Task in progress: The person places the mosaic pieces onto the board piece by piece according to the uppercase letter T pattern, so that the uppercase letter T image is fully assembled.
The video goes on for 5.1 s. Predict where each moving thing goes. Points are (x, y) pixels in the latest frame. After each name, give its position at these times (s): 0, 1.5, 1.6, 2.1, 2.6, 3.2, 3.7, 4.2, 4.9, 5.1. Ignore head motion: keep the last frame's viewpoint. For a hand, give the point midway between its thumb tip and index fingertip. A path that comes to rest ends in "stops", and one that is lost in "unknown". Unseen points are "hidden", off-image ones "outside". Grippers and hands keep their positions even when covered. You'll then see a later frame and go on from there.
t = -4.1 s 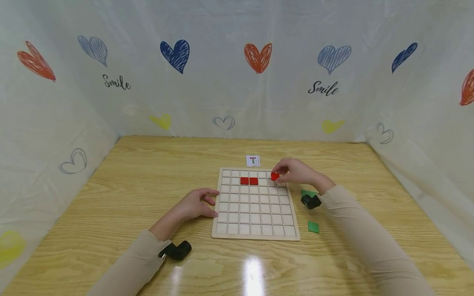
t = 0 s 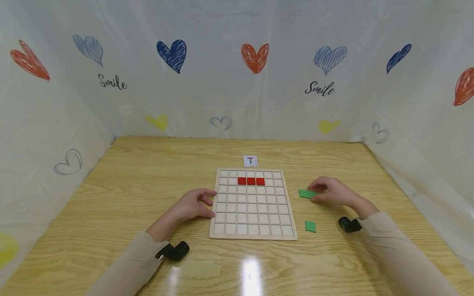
green square tile: (312, 194) (311, 192) (310, 191) (302, 186) (293, 183) (281, 181) (272, 181) (264, 183) (253, 187) (252, 188)
right hand: (309, 195) (310, 194) (309, 193) (301, 189) (291, 185) (279, 183) (269, 184) (262, 186) (251, 190) (249, 191)

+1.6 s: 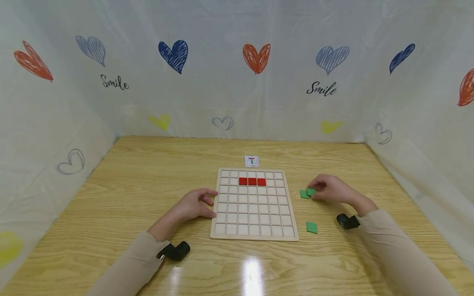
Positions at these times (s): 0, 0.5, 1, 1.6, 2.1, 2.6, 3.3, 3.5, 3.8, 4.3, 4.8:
green square tile: (311, 192) (304, 187) (294, 184) (282, 182) (274, 181) (266, 184) (254, 187) stops
right hand: (310, 194) (302, 189) (292, 186) (280, 184) (270, 185) (263, 186) (252, 190) (250, 192) stops

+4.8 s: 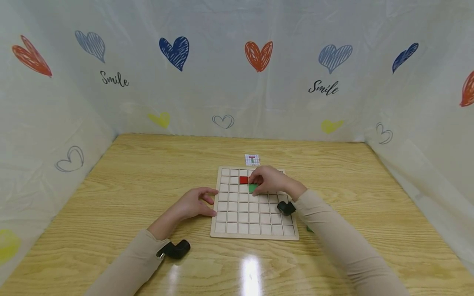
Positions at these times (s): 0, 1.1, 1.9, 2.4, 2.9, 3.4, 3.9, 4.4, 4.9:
green square tile: hidden hidden (305, 193) (305, 193) (303, 191) (296, 187) (288, 185) (280, 183) (271, 183)
right hand: (249, 191) (288, 195) (303, 195) (304, 194) (301, 193) (294, 189) (285, 187) (278, 186) (267, 185)

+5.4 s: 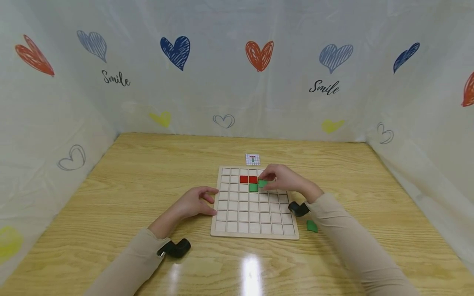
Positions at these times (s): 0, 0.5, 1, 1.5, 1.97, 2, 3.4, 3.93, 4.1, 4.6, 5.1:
green square tile: (263, 184) (255, 191) (253, 196) stops
right hand: (259, 186) (252, 194) (249, 200) (249, 199) (257, 198) (258, 198) (283, 204) (293, 209) (295, 211) (301, 220) (308, 229)

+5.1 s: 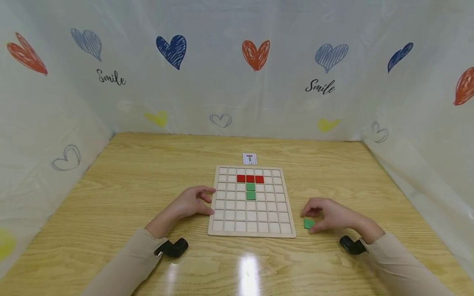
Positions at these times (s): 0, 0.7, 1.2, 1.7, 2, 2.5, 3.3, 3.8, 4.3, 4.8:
green square tile: (309, 223) (307, 221) (299, 214) (286, 206) (278, 203) (265, 201) (251, 203) stops
right hand: (305, 227) (303, 225) (295, 217) (282, 211) (273, 207) (259, 205) (246, 207) stops

